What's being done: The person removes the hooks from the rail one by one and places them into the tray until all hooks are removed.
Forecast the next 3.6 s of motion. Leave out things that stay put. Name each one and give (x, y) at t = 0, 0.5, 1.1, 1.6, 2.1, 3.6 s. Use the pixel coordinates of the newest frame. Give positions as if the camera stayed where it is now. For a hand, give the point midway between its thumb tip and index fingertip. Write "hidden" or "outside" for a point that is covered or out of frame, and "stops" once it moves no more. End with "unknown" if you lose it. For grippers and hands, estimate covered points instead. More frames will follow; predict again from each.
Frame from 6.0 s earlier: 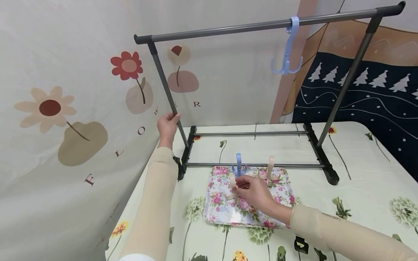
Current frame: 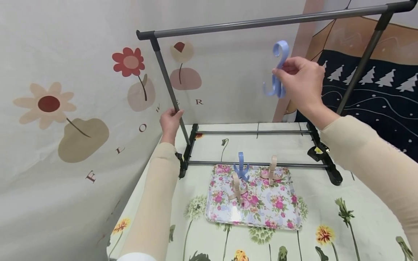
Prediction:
blue plastic multi-prong hook: (278, 71) (269, 104) (265, 136) (264, 155) (263, 177) hidden
right hand: (272, 65) (262, 99) (258, 133) (257, 154) (256, 175) unknown

